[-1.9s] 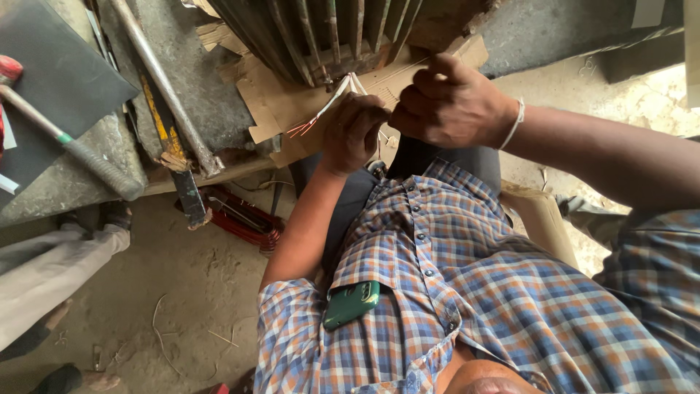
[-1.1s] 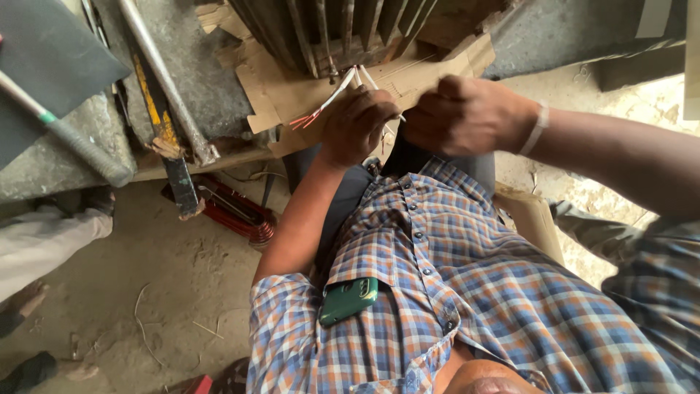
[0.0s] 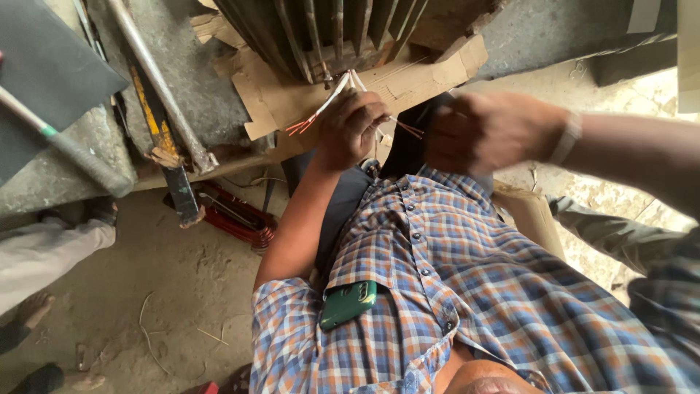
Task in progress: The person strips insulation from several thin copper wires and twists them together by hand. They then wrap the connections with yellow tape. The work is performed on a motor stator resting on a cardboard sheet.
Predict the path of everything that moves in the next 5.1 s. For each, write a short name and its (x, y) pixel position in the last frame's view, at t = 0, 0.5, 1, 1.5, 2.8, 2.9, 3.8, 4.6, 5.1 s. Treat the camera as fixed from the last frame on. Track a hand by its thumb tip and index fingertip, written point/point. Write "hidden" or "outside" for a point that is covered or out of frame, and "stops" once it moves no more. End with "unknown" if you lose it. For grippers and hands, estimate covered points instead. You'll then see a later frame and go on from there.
thin metal scraping blade with yellow tip: (467, 66) (461, 83) (441, 143) (467, 172) (433, 146) (430, 144) (408, 120) (410, 117) (456, 93)
white-sleeved copper wire lead: (383, 114) (378, 111) (392, 107) (390, 108) (372, 95) (372, 97) stops
left hand: (383, 115)/(384, 109) (380, 116)/(384, 110) (393, 115)/(397, 106) (391, 114)/(395, 107) (381, 102)/(377, 98) (380, 100)/(374, 99) (378, 103)/(375, 99) (370, 109)/(378, 96) (371, 98)/(376, 101)
right hand: (442, 147)/(459, 139) (392, 127)/(415, 120) (436, 138)/(417, 112) (463, 112)/(451, 100) (398, 130)/(388, 96) (392, 126)/(381, 101) (395, 132)/(383, 119) (395, 130)/(378, 116) (441, 115)/(435, 87)

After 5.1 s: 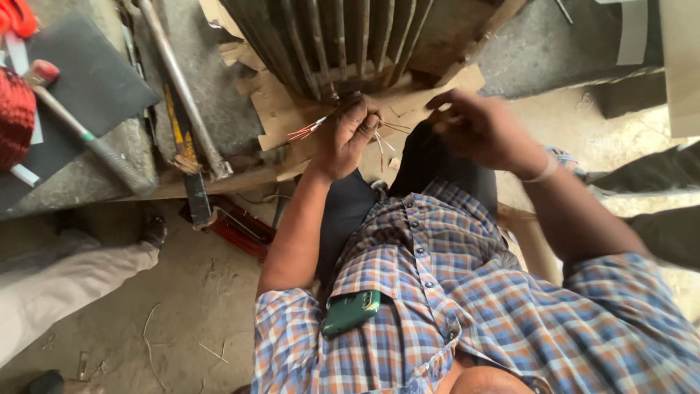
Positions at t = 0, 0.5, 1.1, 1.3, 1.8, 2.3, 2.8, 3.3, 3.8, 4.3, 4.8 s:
thin metal scraping blade with yellow tip: (454, 114) (417, 137) (430, 179) (421, 173) (447, 137) (467, 121) (469, 106) (472, 87) (514, 129) (434, 186) (488, 179)
white-sleeved copper wire lead: (374, 120) (376, 124) (381, 112) (378, 111) (382, 128) (382, 133) (381, 133) (380, 129) (389, 131) stops
left hand: (375, 117)/(380, 120) (379, 127)/(379, 117) (386, 111)/(386, 110) (386, 111)/(385, 108) (388, 131)/(386, 125) (386, 136)/(386, 131) (381, 135)/(384, 133) (386, 134)/(386, 127) (387, 134)/(392, 130) (399, 131)/(398, 126) (386, 135)/(398, 128)
right hand: (439, 134)/(434, 109) (385, 147)/(378, 132) (403, 147)/(396, 116) (394, 133)/(388, 117) (429, 137)/(426, 131) (401, 162)/(419, 152) (408, 160)/(424, 133) (396, 145)/(412, 130) (451, 160)/(455, 141) (418, 146)/(405, 128) (485, 141)/(478, 123)

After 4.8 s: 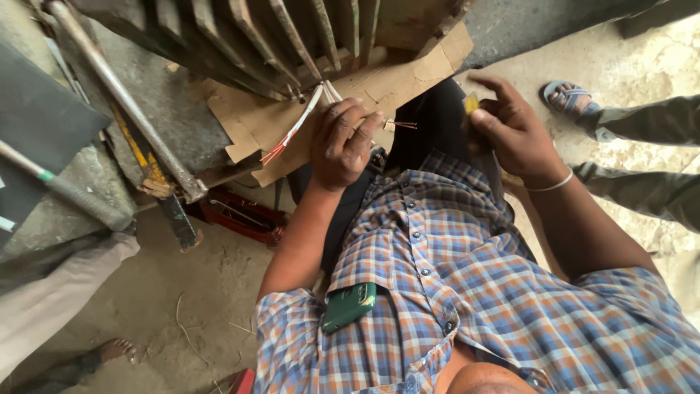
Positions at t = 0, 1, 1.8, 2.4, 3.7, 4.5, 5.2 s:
thin metal scraping blade with yellow tip: (487, 153) (392, 125) (425, 129) (404, 118) (420, 98) (465, 147) (431, 156)
white-sleeved copper wire lead: (370, 116) (351, 117) (370, 104) (353, 104) (359, 94) (374, 74) (363, 97)
left hand: (366, 122)/(378, 114) (362, 121)/(357, 125) (376, 109)/(377, 102) (359, 103)/(365, 104) (390, 85)/(396, 83) (392, 72)/(392, 61) (378, 95)/(377, 89)
right hand: (480, 112)/(471, 89) (370, 143)/(384, 108) (415, 120)/(408, 95) (387, 151)/(365, 108) (411, 108)/(402, 76) (439, 110)/(426, 73) (395, 112)/(390, 95)

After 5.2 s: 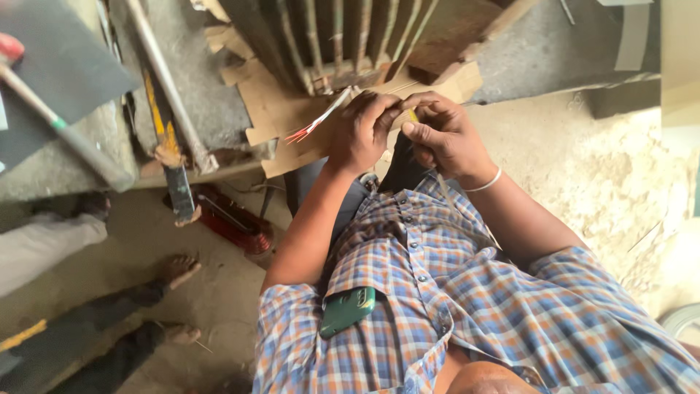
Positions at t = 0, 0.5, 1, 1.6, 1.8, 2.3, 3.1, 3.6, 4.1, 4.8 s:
thin metal scraping blade with yellow tip: (435, 170) (477, 193) (450, 189) (461, 146) (466, 119) (516, 159) (493, 155) (473, 145) (475, 89) (495, 97)
white-sleeved copper wire lead: (383, 107) (395, 114) (390, 117) (379, 129) (373, 129) (378, 127) (353, 108) (370, 113) (371, 105) (371, 105)
white-sleeved copper wire lead: hidden hidden hidden hidden hidden (365, 134) (365, 134) (377, 127) (376, 120) (386, 122)
left hand: (396, 108)/(395, 103) (391, 126)/(402, 112) (390, 127)/(400, 115) (382, 133)/(385, 131) (375, 134)/(379, 133) (343, 144)/(346, 140) (361, 109)/(352, 98) (368, 127)/(376, 118) (379, 122)/(384, 113) (383, 127)/(390, 117)
right hand: (409, 125)/(407, 110) (463, 139)/(449, 119) (441, 123)/(437, 119) (421, 145)/(423, 138) (387, 155)/(408, 130) (470, 153)/(477, 143) (470, 152)/(469, 137) (440, 146)/(447, 138) (401, 129)/(430, 128) (409, 149)/(432, 131)

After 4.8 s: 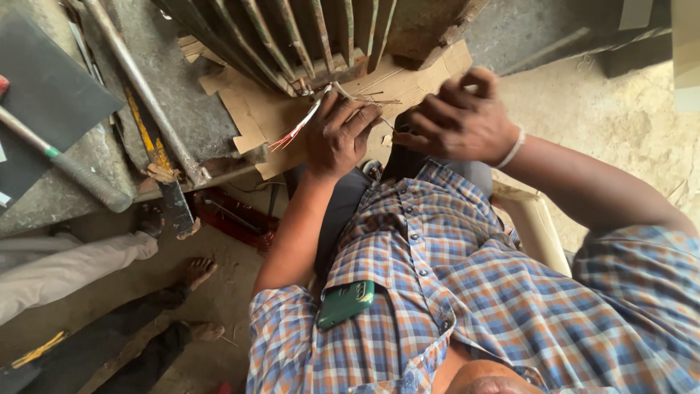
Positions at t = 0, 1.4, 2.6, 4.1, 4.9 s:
thin metal scraping blade with yellow tip: (487, 77) (433, 173) (473, 150) (489, 71) (520, 64)
left hand: (372, 120)/(378, 108) (388, 112)/(378, 108) (377, 111)/(374, 110) (379, 118)/(374, 118) (383, 117)/(376, 116)
right hand: (401, 140)/(423, 119) (411, 112)/(398, 109) (448, 122)/(442, 93) (406, 129)/(413, 111) (417, 127)/(433, 114)

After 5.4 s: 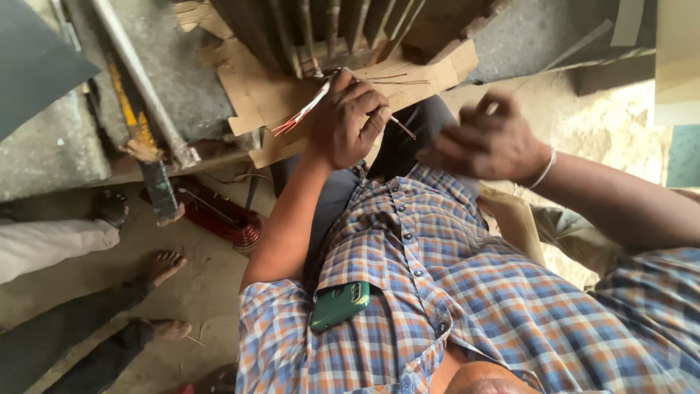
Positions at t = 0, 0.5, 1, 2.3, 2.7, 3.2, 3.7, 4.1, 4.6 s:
thin metal scraping blade with yellow tip: (523, 85) (465, 91) (468, 92) (438, 175) (434, 165) (474, 140) (424, 158) (469, 138) (418, 173)
white-sleeved copper wire lead: (385, 113) (381, 114) (378, 112) (378, 102) (377, 101) (381, 101) (372, 102) (376, 103) (379, 99)
left hand: (390, 109)/(381, 111) (392, 113)/(382, 113) (390, 110)/(384, 110) (393, 105)/(386, 102) (389, 101)/(380, 103) (386, 102)/(381, 98) (383, 103)/(378, 100) (384, 101)/(381, 104) (388, 99)/(386, 96)
right hand: (425, 154)/(434, 142) (401, 135)/(401, 124) (393, 126)/(411, 113) (439, 112)/(433, 99) (420, 129)/(405, 100) (460, 118)/(456, 87) (391, 130)/(382, 110) (441, 130)/(443, 101) (407, 116)/(397, 97)

